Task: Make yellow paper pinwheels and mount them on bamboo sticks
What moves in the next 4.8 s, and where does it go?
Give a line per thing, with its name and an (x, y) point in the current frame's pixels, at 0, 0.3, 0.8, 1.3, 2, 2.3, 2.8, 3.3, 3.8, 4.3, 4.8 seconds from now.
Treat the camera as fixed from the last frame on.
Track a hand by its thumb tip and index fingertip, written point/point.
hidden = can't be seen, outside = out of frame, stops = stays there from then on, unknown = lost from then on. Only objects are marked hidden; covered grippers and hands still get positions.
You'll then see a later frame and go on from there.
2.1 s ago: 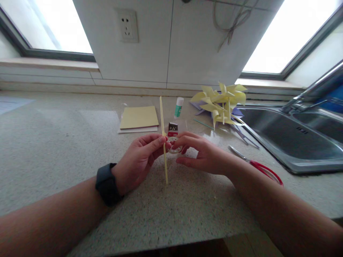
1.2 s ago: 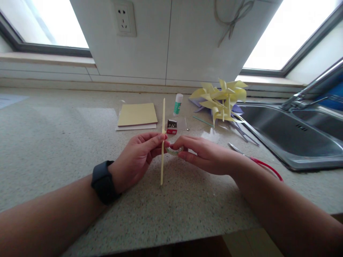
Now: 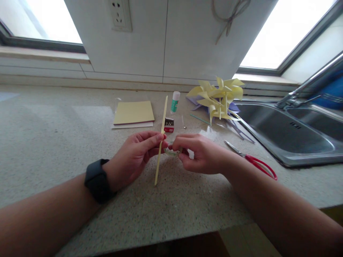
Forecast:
right hand: (181, 156)/(178, 158) (184, 155)/(178, 159) (174, 158)/(179, 160) (181, 153)/(172, 157) (183, 154)/(186, 159) (185, 155)/(188, 162) (183, 152)/(172, 154) (180, 154)/(186, 156) (177, 152)/(182, 159) (181, 153)/(186, 159) (179, 150)/(175, 154)

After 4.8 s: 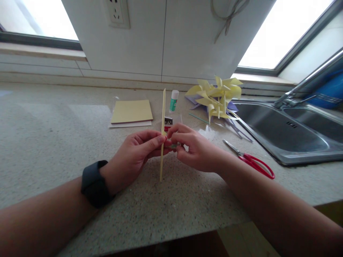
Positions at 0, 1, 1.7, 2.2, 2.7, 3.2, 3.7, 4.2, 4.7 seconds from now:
roll of clear tape: (171, 146) (173, 146) (172, 146) (173, 147) (172, 146) (168, 133) (175, 136) (175, 141) (175, 144)
left hand: (167, 138)/(167, 139) (167, 137)/(169, 138) (167, 138)/(169, 139) (169, 139)/(171, 140) (167, 137)/(170, 138) (162, 132)/(164, 133) (167, 137)/(168, 140) (167, 138)/(169, 138) (167, 141)/(169, 142)
right hand: (178, 150)/(174, 153) (177, 148)/(172, 154) (180, 149)/(168, 151) (178, 150)/(169, 155) (177, 148)/(174, 153) (169, 135)/(174, 137) (180, 138)/(172, 135) (181, 145)/(179, 151) (180, 149)/(178, 157)

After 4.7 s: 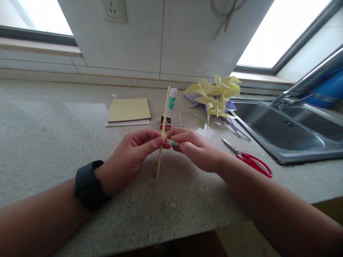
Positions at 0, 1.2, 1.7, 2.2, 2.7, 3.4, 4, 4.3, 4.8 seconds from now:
folded yellow paper strip: (163, 133) (162, 135) (163, 135) (161, 135) (155, 129) (158, 132) (155, 131) (151, 129) (151, 128)
roll of clear tape: (173, 143) (173, 146) (172, 145) (173, 145) (168, 139) (165, 145) (164, 141) (161, 136) (162, 134)
left hand: (165, 139)/(167, 140) (165, 140)/(168, 141) (165, 140)/(168, 143) (164, 139)/(167, 140) (158, 131)/(162, 134) (161, 134)/(163, 137) (159, 131)/(161, 135) (155, 127)/(158, 133) (154, 126)/(158, 130)
right hand: (178, 149)/(176, 156) (178, 153)/(181, 160) (176, 154)/(181, 160) (179, 153)/(180, 160) (172, 140)/(173, 142) (174, 145)/(172, 142) (180, 141)/(181, 143) (179, 133)/(179, 129) (162, 141)/(166, 136)

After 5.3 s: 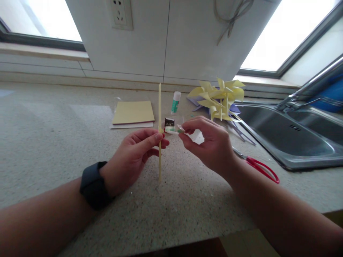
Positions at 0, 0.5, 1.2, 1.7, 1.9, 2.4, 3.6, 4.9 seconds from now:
folded yellow paper strip: (160, 132) (162, 134) (163, 137) (164, 138) (164, 138) (165, 137) (167, 143) (167, 143)
left hand: (164, 135)/(163, 138) (166, 138)/(165, 141) (167, 140)/(166, 143) (169, 140)/(166, 145) (169, 140)/(167, 145) (169, 141)/(169, 143) (173, 146)/(174, 144) (171, 140)/(176, 147)
right hand: (181, 136)/(180, 133) (179, 141)/(181, 136) (180, 146)/(171, 143) (176, 145)/(168, 143) (177, 144)/(167, 143) (179, 144)/(166, 140) (178, 146)/(169, 142) (177, 148)/(170, 145)

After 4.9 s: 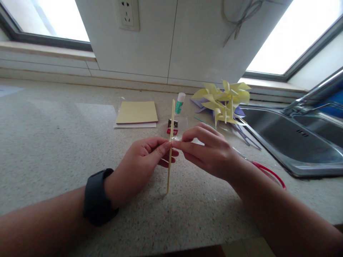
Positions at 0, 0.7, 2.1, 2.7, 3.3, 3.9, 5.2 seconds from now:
roll of clear tape: (179, 138) (180, 137) (183, 135) (179, 137) (182, 136) (181, 140) (180, 149)
left hand: (175, 142)/(180, 149) (178, 150)/(168, 136) (176, 142)/(179, 139) (178, 145)/(179, 137) (177, 145)/(179, 138) (175, 145)/(175, 145) (174, 143)/(175, 148)
right hand: (181, 150)/(174, 147) (182, 147)/(174, 144) (184, 146)/(175, 139) (185, 146)/(180, 141) (186, 146)/(175, 139) (183, 150)/(176, 147) (178, 154)/(176, 150)

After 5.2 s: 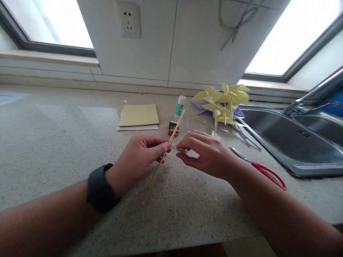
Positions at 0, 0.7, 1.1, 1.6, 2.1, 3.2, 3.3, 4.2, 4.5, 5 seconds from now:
folded yellow paper strip: (168, 147) (170, 148) (170, 152) (171, 155) (172, 154) (172, 153) (172, 153) (173, 154) (172, 154) (164, 148)
roll of clear tape: (181, 150) (176, 161) (177, 164) (180, 165) (183, 167) (179, 169) (177, 169) (180, 170) (177, 171) (167, 183)
red-handled scissors: (255, 165) (255, 165) (260, 171) (255, 170) (224, 164) (209, 160) (208, 160) (202, 162) (202, 160) (213, 147)
left hand: (175, 145)/(176, 149) (176, 150)/(175, 153) (176, 152)/(175, 156) (176, 155)/(176, 159) (177, 155)/(178, 159) (177, 155)/(178, 158) (177, 154)/(177, 158) (177, 156)/(177, 159) (176, 155)/(176, 159) (171, 146)/(172, 152)
right hand: (179, 155)/(177, 151) (219, 151)/(227, 152) (256, 177)/(267, 180) (257, 173)/(255, 173) (227, 172)/(228, 163) (214, 167)/(220, 156) (213, 167)/(219, 156) (208, 167)/(214, 159) (208, 164)/(213, 158) (215, 151)/(220, 149)

